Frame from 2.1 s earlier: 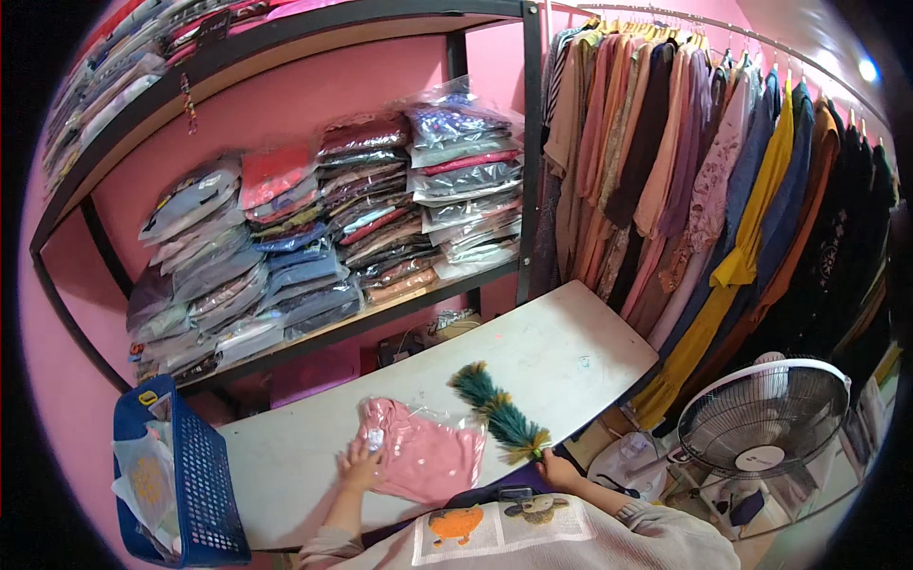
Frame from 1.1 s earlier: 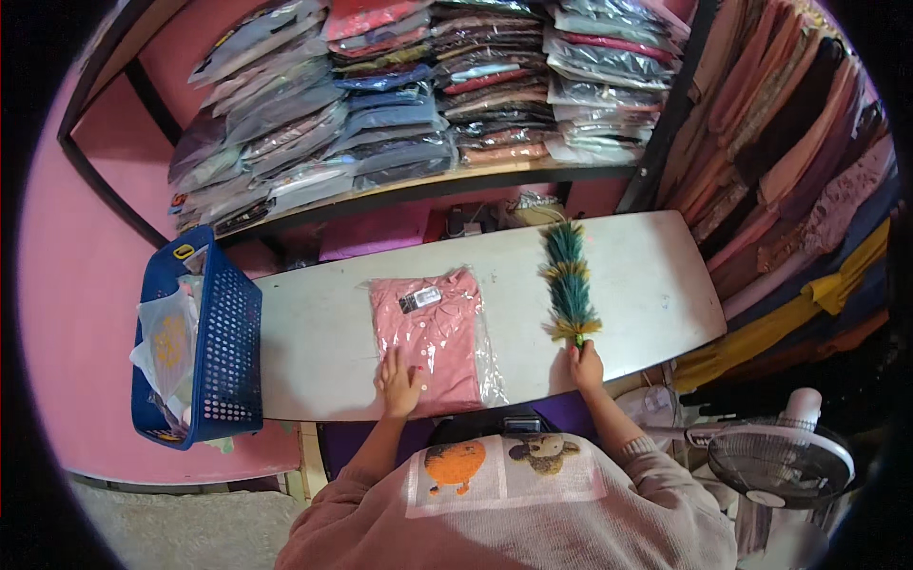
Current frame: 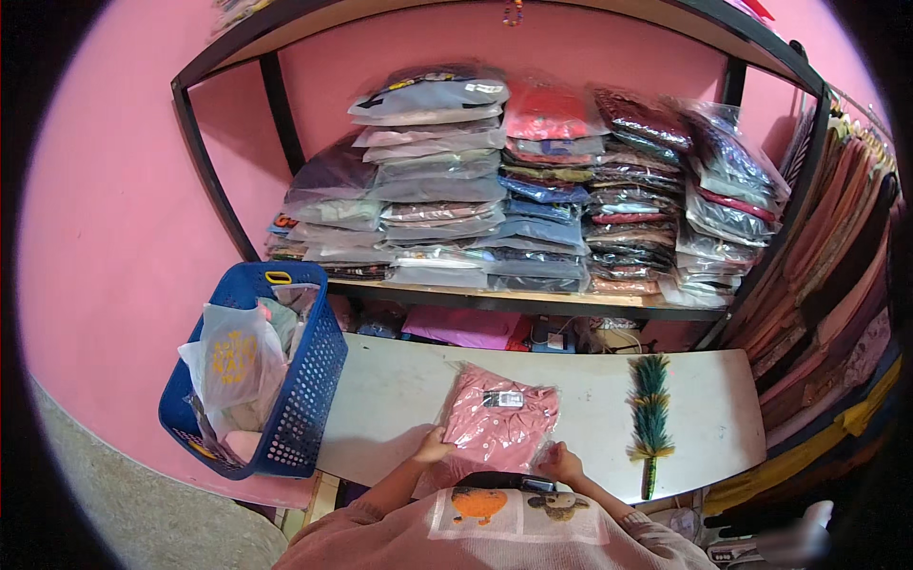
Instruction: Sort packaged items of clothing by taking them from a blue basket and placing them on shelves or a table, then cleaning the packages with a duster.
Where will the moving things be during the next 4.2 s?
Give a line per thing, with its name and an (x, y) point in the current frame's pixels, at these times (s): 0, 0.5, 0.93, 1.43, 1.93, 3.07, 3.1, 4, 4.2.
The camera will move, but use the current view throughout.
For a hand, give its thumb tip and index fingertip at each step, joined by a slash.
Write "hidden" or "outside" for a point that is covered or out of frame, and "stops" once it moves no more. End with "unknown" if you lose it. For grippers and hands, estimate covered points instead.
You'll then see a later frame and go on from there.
pink garment in clear bag: (498, 425) (487, 429) (483, 432) (487, 431) (488, 437) (218, 234) (222, 231) (296, 213) (280, 212)
left hand: (454, 444)/(450, 432) (441, 451)/(440, 444) (434, 441)/(432, 443) (438, 443)/(436, 443) (464, 444)/(456, 413) (208, 219)/(210, 187) (212, 216)/(214, 185) (287, 230)/(272, 206) (300, 232)/(294, 215)
right hand: (537, 467)/(554, 451) (542, 466)/(557, 451) (540, 467)/(555, 451) (542, 467)/(558, 452) (524, 459)/(535, 448) (418, 446)/(433, 410) (418, 449)/(433, 410) (442, 441)/(437, 423) (444, 438)/(434, 421)

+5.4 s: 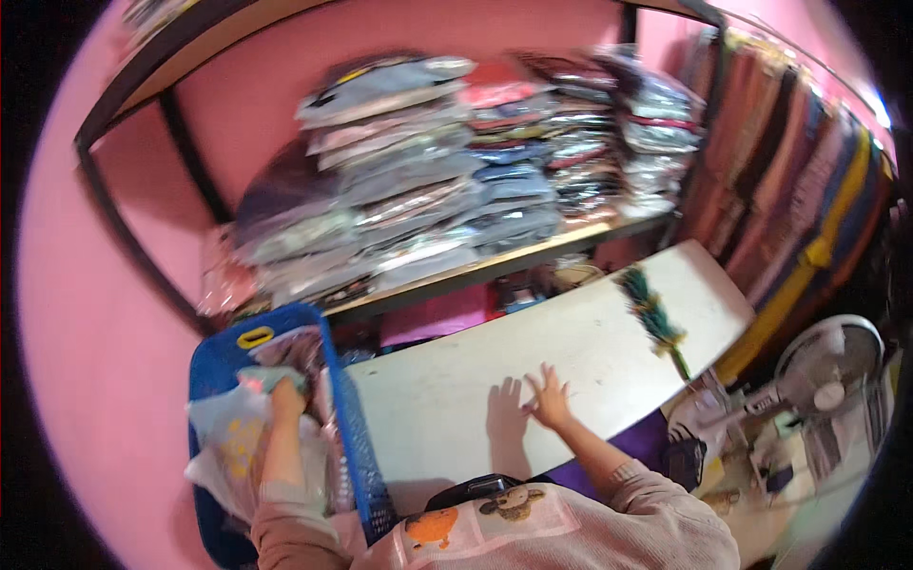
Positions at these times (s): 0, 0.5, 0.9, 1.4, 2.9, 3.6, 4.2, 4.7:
sage green bagged garment with pink label: (271, 382) (265, 378) (252, 295) (561, 366) (559, 379) (542, 333) (546, 361) (539, 362)
left hand: (298, 393)/(287, 384) (245, 368)/(248, 377) (185, 269)/(185, 270) (538, 373)/(508, 353) (521, 369)/(512, 374) (528, 397)/(521, 388) (524, 411)/(528, 419) (525, 403)/(515, 402)
right hand: (524, 409)/(527, 375) (633, 374)/(635, 361) (599, 370)/(609, 346) (663, 356)/(672, 339) (585, 345)/(590, 331) (602, 353)/(598, 344) (602, 365)/(602, 372) (583, 362)/(589, 370)

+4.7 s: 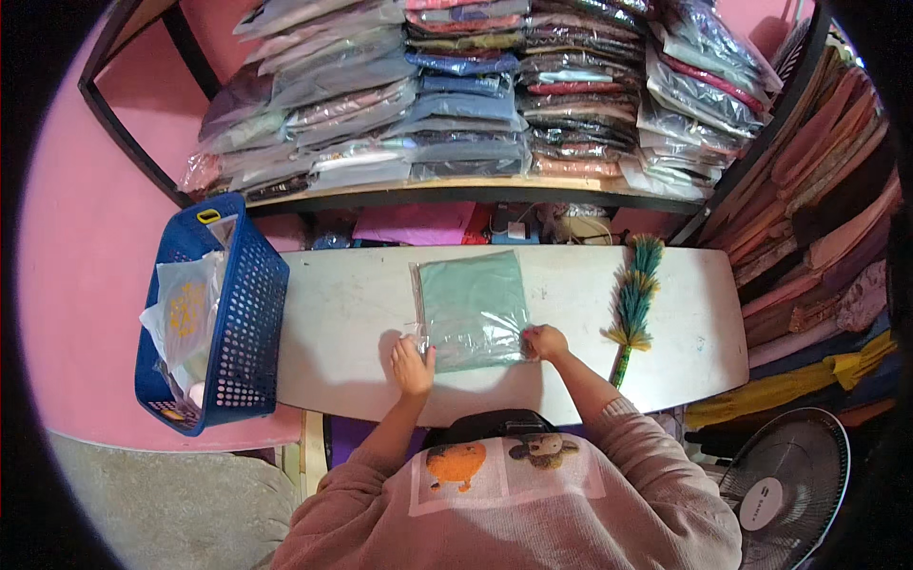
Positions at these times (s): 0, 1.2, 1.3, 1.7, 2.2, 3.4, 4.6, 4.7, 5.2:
sage green bagged garment with pink label: (472, 311) (490, 333) (484, 334) (471, 354) (470, 283) outside outside stops
left hand: (428, 349)/(420, 343) (440, 326)/(452, 320) (431, 313)/(442, 306) (427, 361)/(416, 353) (438, 303)/(426, 279) (358, 72)/(343, 37) (198, 343)/(191, 332) (200, 350)/(195, 338) (202, 330)/(200, 324)
right hand: (523, 332)/(528, 343) (526, 368)/(545, 334) (527, 362)/(545, 331) (515, 378)/(528, 353) (513, 320)/(518, 291) outside (493, 348)/(493, 322) (489, 350)/(492, 324) (472, 385)/(485, 362)

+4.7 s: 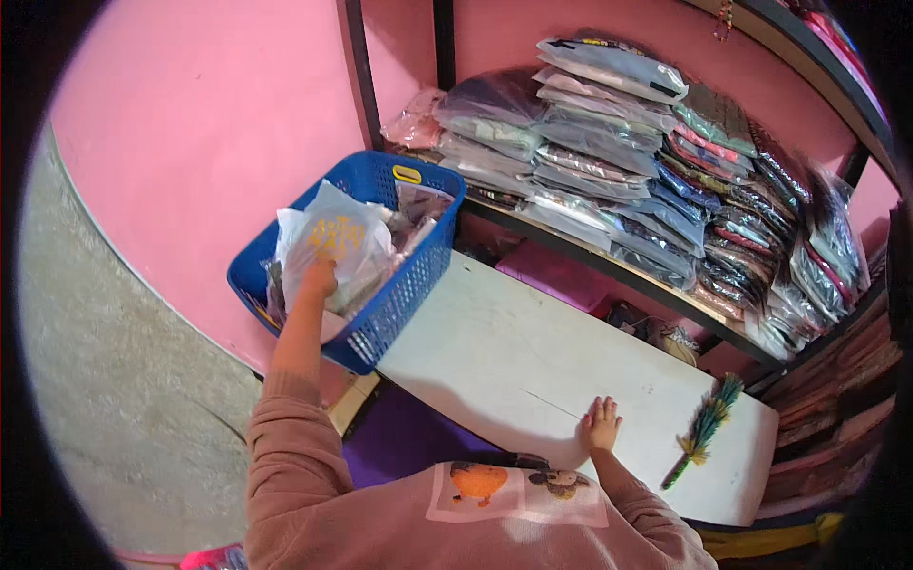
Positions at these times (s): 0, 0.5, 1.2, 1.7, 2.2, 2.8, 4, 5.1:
green and yellow feather duster: (705, 429) (705, 429) (705, 429) (703, 427) (584, 424) (588, 432) (737, 445) (673, 428)
grey Adidas shirt in frosted bag: (335, 242) (341, 237) (638, 239) (611, 400) (606, 401) (603, 400) (644, 424) (613, 427)
left hand: (329, 278)/(331, 265) (338, 263)/(338, 256) (549, 240)/(560, 232) (546, 418)/(535, 413) (537, 427)/(529, 420) (527, 422)/(521, 417) (584, 380)/(586, 382) (560, 445)/(560, 402)
right hand: (584, 417)/(597, 398) (556, 439)/(577, 425) (570, 457)/(581, 439) (661, 474)/(680, 469) (606, 478)/(613, 465) (608, 485)/(612, 470) (727, 407)/(724, 409) (659, 480)/(669, 462)

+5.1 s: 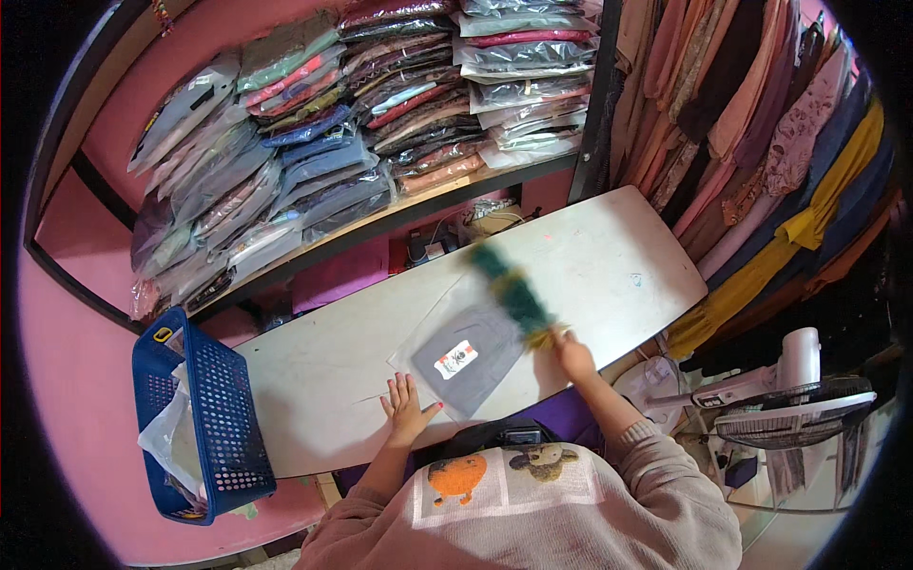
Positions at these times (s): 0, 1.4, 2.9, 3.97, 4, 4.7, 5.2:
green and yellow feather duster: (519, 302) (615, 285) stops
grey Adidas shirt in frosted bag: (464, 353) (482, 348) (267, 43) (274, 47) stops
left hand: (439, 407)/(403, 377) (451, 377)/(438, 353) (255, 161)/(241, 133) (349, 445)/(331, 431) (341, 443)/(323, 429) (179, 483)/(164, 474) (187, 478)/(169, 472)
right hand: (558, 349)/(551, 328) (514, 382)/(519, 366) (269, 37)/(282, 12) (466, 375)/(456, 351) (466, 375)/(456, 350) (265, 404)/(250, 384) (206, 405)/(207, 393)

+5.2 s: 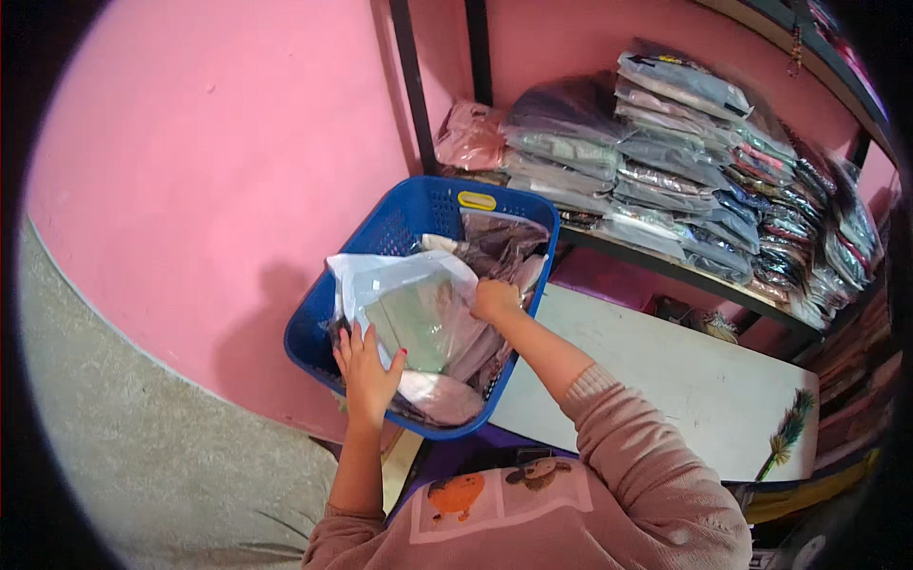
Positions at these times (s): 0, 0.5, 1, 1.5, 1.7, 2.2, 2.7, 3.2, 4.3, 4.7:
green and yellow feather duster: (785, 435) (785, 435) (785, 435) (785, 435) (788, 427) (672, 421) (731, 377) (752, 376) (765, 399) (765, 399)
light green garment in clear bag: (419, 319) (528, 249) (767, 350) (706, 387) (706, 389) (695, 392) (662, 388) hidden (664, 417) (678, 415)
left hand: (398, 355)/(367, 328) (394, 356)/(370, 329) (417, 351)/(394, 326) (659, 410)/(661, 387) (662, 436)/(666, 411) (638, 445)/(639, 424) (629, 391)/(620, 365) unknown
right hand: (476, 303)/(483, 293) (571, 261)/(584, 257) (784, 337)/(788, 331) (713, 422)/(723, 406) (756, 451)/(767, 448) (692, 456)/(689, 435) (720, 434)/(727, 413) (727, 418)/(737, 400) (697, 417)/(715, 402) (695, 411)/(706, 376)

